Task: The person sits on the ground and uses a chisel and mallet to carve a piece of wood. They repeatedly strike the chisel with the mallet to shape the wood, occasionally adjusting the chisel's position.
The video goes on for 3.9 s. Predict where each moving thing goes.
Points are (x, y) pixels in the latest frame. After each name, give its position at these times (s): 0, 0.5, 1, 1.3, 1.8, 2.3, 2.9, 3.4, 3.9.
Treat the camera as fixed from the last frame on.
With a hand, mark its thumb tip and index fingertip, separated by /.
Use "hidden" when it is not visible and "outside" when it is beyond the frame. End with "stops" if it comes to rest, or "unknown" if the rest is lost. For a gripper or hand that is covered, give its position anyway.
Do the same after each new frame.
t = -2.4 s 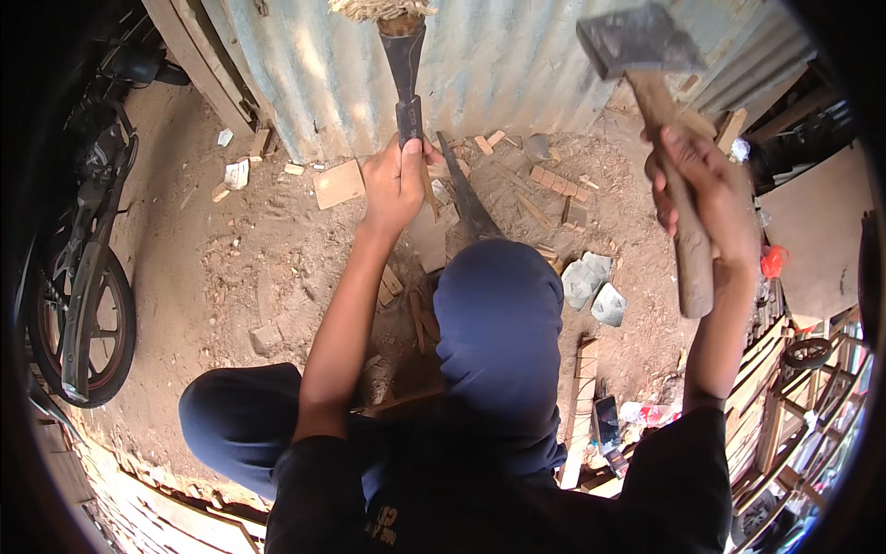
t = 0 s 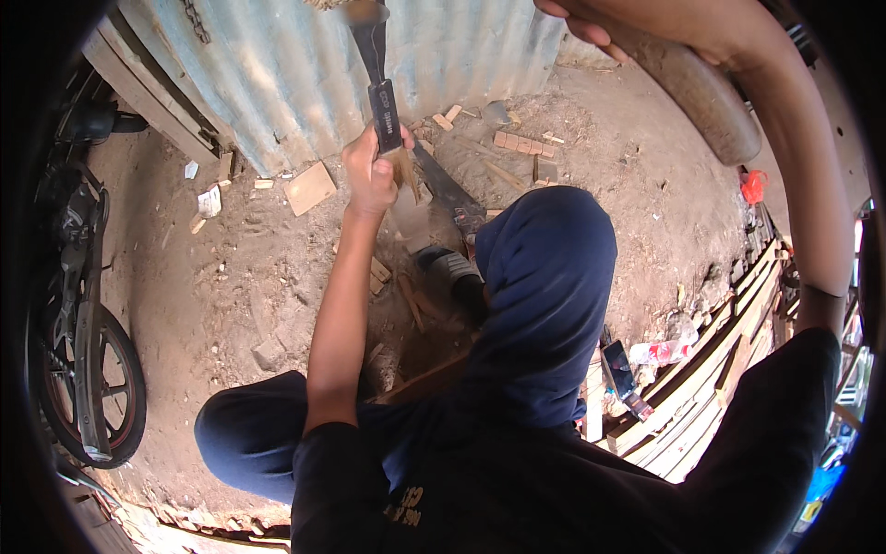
metal chisel with frayed wooden handle: (375, 66) (379, 73) (378, 69) (394, 84) (382, 93) (402, 96) (397, 101) (392, 114) (398, 117)
hatchet with wooden handle: (644, 42) (612, 53) (618, 47) (621, 44) (642, 52) (617, 77) (543, 79) (493, 115) (486, 111)
left hand: (381, 150)/(401, 130) (345, 149)/(411, 128) (354, 136)/(410, 124) (394, 128)/(409, 124) (395, 132)/(405, 124) (399, 139)/(410, 132) (389, 120)/(409, 128) (394, 124)/(406, 142) (411, 126)/(410, 138)

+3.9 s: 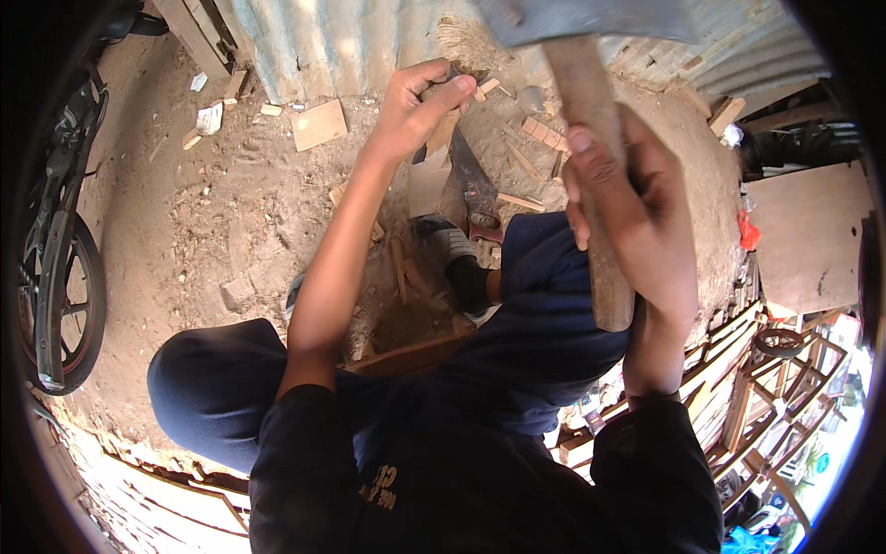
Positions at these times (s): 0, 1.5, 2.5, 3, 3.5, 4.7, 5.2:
metal chisel with frayed wooden handle: (457, 72) (424, 104) (411, 105) (404, 109) (394, 90) (409, 111) (411, 107)
hatchet with wooden handle: (588, 104) (540, 192) (494, 289) (463, 322) (466, 321) (502, 249) (491, 263)
wood block being carved: (432, 163) (428, 168) (427, 161) (438, 160) (444, 160) (450, 154) (451, 155)
left hand: (469, 86)/(462, 99) (419, 70)/(428, 90) (389, 43)/(432, 69) (372, 44)/(423, 82) (345, 30)/(414, 51) (352, 58)/(416, 56) (370, 50)/(430, 52)
right hand: (576, 128)/(565, 137) (522, 189)/(521, 203) (501, 315)/(514, 302) (499, 357)/(493, 335) (502, 362)/(495, 345) (489, 267)/(498, 266) (483, 278)/(477, 232)

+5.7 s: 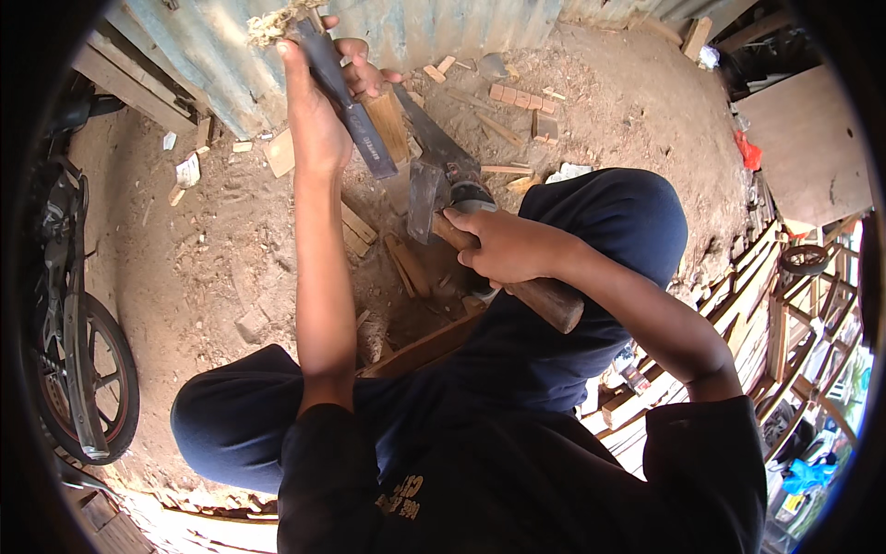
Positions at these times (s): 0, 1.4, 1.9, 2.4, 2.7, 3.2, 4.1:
metal chisel with frayed wooden handle: (334, 83) (321, 91) (330, 80) (352, 76) (362, 77) (402, 6) (386, 25)
hatchet with wooden handle: (464, 235) (441, 296) (435, 290) (433, 300) stops
wood block being carved: (392, 138) (399, 159) (396, 159) (394, 173) (401, 166) (391, 153) (397, 153)
left hand: (276, 46)/(344, 19) (289, 58)/(317, 30) (298, 45)/(326, 21) (302, 26)/(355, 12) (322, 36)/(356, 16) (286, 62)/(414, 38) (318, 54)/(413, 41)
right hand: (464, 253)/(449, 207) (444, 324)/(452, 313) (438, 305)/(451, 302) (365, 102)/(384, 77) (338, 98)/(354, 91) outside outside/(382, 2)

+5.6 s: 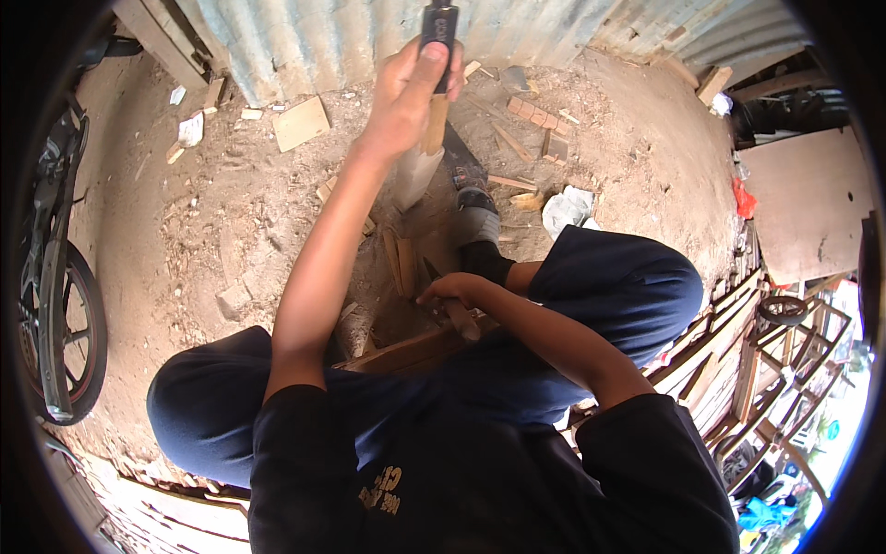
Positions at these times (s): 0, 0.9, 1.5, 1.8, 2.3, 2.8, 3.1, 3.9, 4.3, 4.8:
metal chisel with frayed wooden handle: (442, 11) (473, 2) outside (480, 5) (472, 9) (482, 14) (463, 13) (458, 17) (470, 24) (467, 57)
hatchet with wooden handle: (448, 298) hidden hidden hidden hidden hidden (788, 67) (751, 59) (761, 61) (661, 43)
left hand: (433, 44)/(459, 70) (450, 53)/(461, 79) (450, 50)/(458, 85) (454, 57)/(460, 91) (432, 56)/(458, 89) (393, 60)/(460, 89) (378, 52)/(449, 78) (433, 42)/(466, 56) (463, 53)/(480, 68) (473, 80)/(482, 79)

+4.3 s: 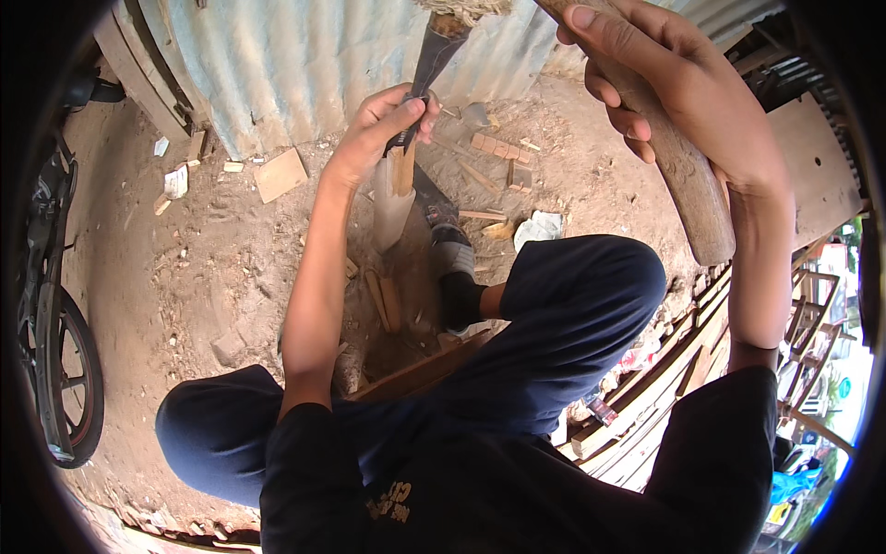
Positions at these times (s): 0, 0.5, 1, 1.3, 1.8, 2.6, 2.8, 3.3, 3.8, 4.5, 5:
metal chisel with frayed wooden handle: (425, 76) (425, 106) (414, 114) (419, 126) (382, 111) (402, 95) (396, 96) (338, 93) (381, 113) (513, 100) (416, 95)
hatchet with wooden handle: (623, 69) (562, 76) (530, 80) (553, 136) (469, 272) (443, 244) stops
wood block being carved: (395, 191) (394, 198) (382, 200) (378, 202) (401, 195) (386, 201) (383, 204) (364, 182) (384, 194) (406, 185) (399, 186)
split-off wood strip: hidden hidden hidden hidden hidden (399, 197) (396, 203) (421, 193) (371, 304) stops
left hand: (421, 103)/(437, 114) (432, 126)/(439, 123) (420, 123)/(416, 144) (415, 140)/(403, 155) (393, 112)/(383, 138) (414, 94)/(397, 122) (408, 93)/(395, 118) (347, 77)/(350, 103) (391, 106)/(388, 127) (340, 101)/(439, 129) (336, 100)/(434, 118)
right hand: (569, 9)/(602, 67) (560, 86)/(560, 109) (543, 73)/(535, 112) (562, 118)/(539, 150) (442, 260)/(454, 272) (375, 160)/(391, 135) (372, 161)/(386, 148) (428, 173)/(428, 183) (409, 161)/(403, 153) (512, 1)/(515, 52) outside

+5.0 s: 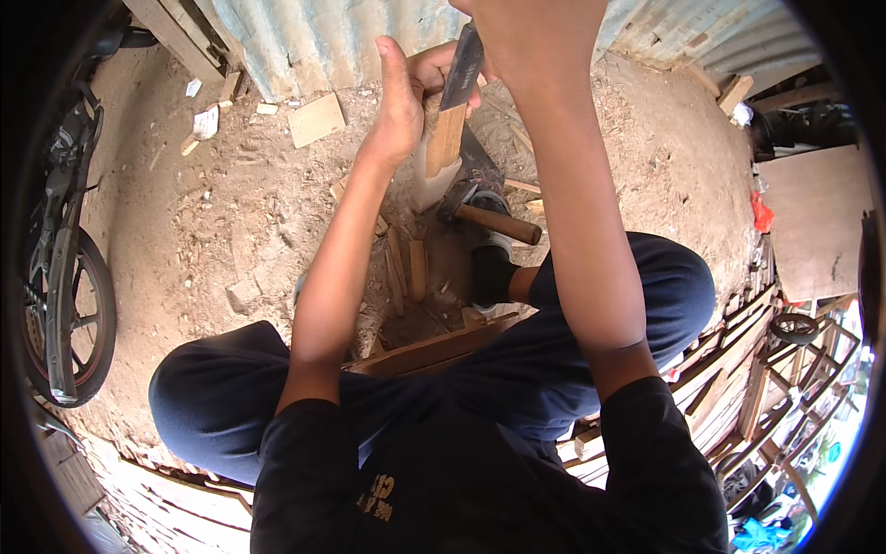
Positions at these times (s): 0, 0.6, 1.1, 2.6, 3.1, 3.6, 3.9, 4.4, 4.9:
metal chisel with frayed wooden handle: (471, 39) (485, 18) (488, 42) (429, 7) outside outside outside outside outside
left hand: (366, 39)/(490, 75) (366, 38)/(497, 74) (358, 39)/(489, 47) (432, 52)/(447, 64) (426, 53)/(446, 53) (435, 55)/(451, 66) (455, 57)/(456, 69) (463, 60)/(467, 64) (454, 52)/(460, 62)
right hand: outside outside outside (585, 4)/(550, 11) (464, 236)/(479, 239) (464, 198)/(472, 213) (725, 11)/(699, 43) unknown

